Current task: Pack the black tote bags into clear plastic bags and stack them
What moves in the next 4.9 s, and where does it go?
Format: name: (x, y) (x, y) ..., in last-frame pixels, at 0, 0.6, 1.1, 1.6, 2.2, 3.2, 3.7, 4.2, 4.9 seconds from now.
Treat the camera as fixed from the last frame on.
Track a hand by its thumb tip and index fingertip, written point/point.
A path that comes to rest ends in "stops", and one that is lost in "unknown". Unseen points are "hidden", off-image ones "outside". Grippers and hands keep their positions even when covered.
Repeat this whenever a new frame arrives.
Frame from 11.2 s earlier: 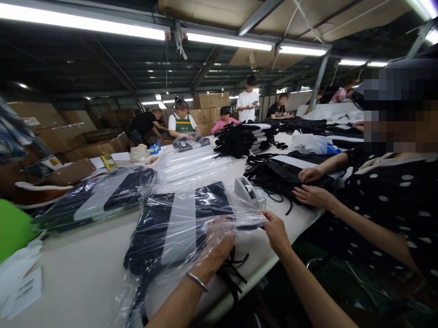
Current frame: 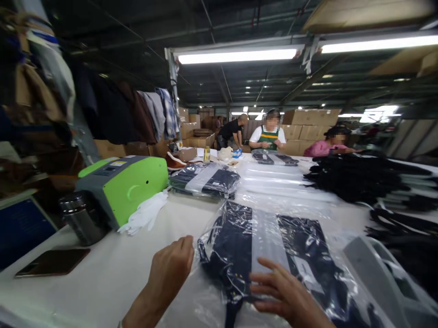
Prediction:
white barcode sticker: hidden (255, 288) (255, 275) (246, 275) (236, 264) (243, 213) (242, 216) stops
white barcode sticker: hidden (236, 284) (247, 295) (244, 291) hidden hidden hidden hidden (225, 271)
left hand: (185, 246)/(188, 243) (236, 288)/(234, 261) (252, 284)/(251, 284) (247, 280)/(249, 282) (238, 268)/(237, 269) unknown

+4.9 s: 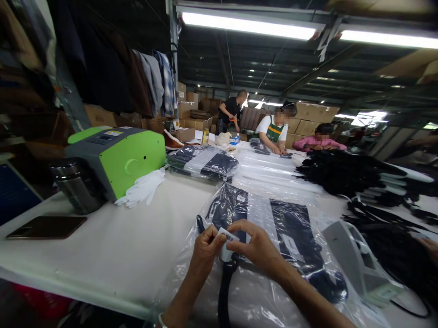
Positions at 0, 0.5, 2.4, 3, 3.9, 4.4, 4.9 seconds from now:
black tote bag with white paper band: (264, 230) (264, 230) (264, 230) (260, 240) (259, 231) (257, 234) (256, 236)
clear plastic bag: (264, 260) (264, 260) (264, 260) (260, 251) (257, 266) (256, 255) (255, 250)
white barcode sticker: (228, 240) (224, 231) hidden (194, 235) (166, 247) (144, 258) hidden
left hand: (225, 234)/(216, 245) (233, 239)/(228, 235) (229, 187)/(225, 174) (237, 195)/(230, 185) (221, 245)/(220, 225) (224, 219)/(211, 216) (231, 225)/(224, 227)
right hand: (230, 244)/(229, 235) (232, 235)/(236, 235) (274, 208)/(277, 200) (283, 209)/(291, 204) (288, 265)/(290, 249) (272, 244)/(277, 234) (275, 245)/(278, 235)

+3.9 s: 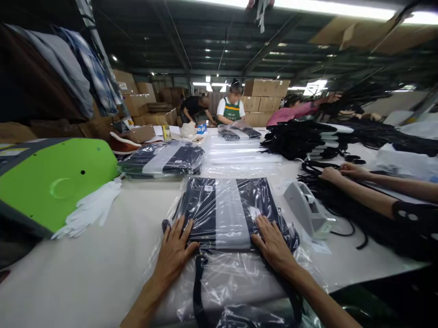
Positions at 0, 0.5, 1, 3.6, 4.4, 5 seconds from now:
black tote bag with white paper band: (231, 213) (230, 216) (228, 219) (236, 205) stops
clear plastic bag: (233, 246) (230, 236) (228, 232) (235, 239) (232, 253) (233, 257)
white barcode sticker: (130, 266) (97, 291) hidden hidden hidden hidden
left hand: (192, 241)/(189, 222) (192, 215)/(180, 215) (195, 219)/(192, 222) (180, 265)/(178, 258) outside outside
right hand: (254, 237)/(256, 221) (241, 222)/(246, 211) (242, 222)/(246, 212) (340, 280)/(338, 262) outside outside

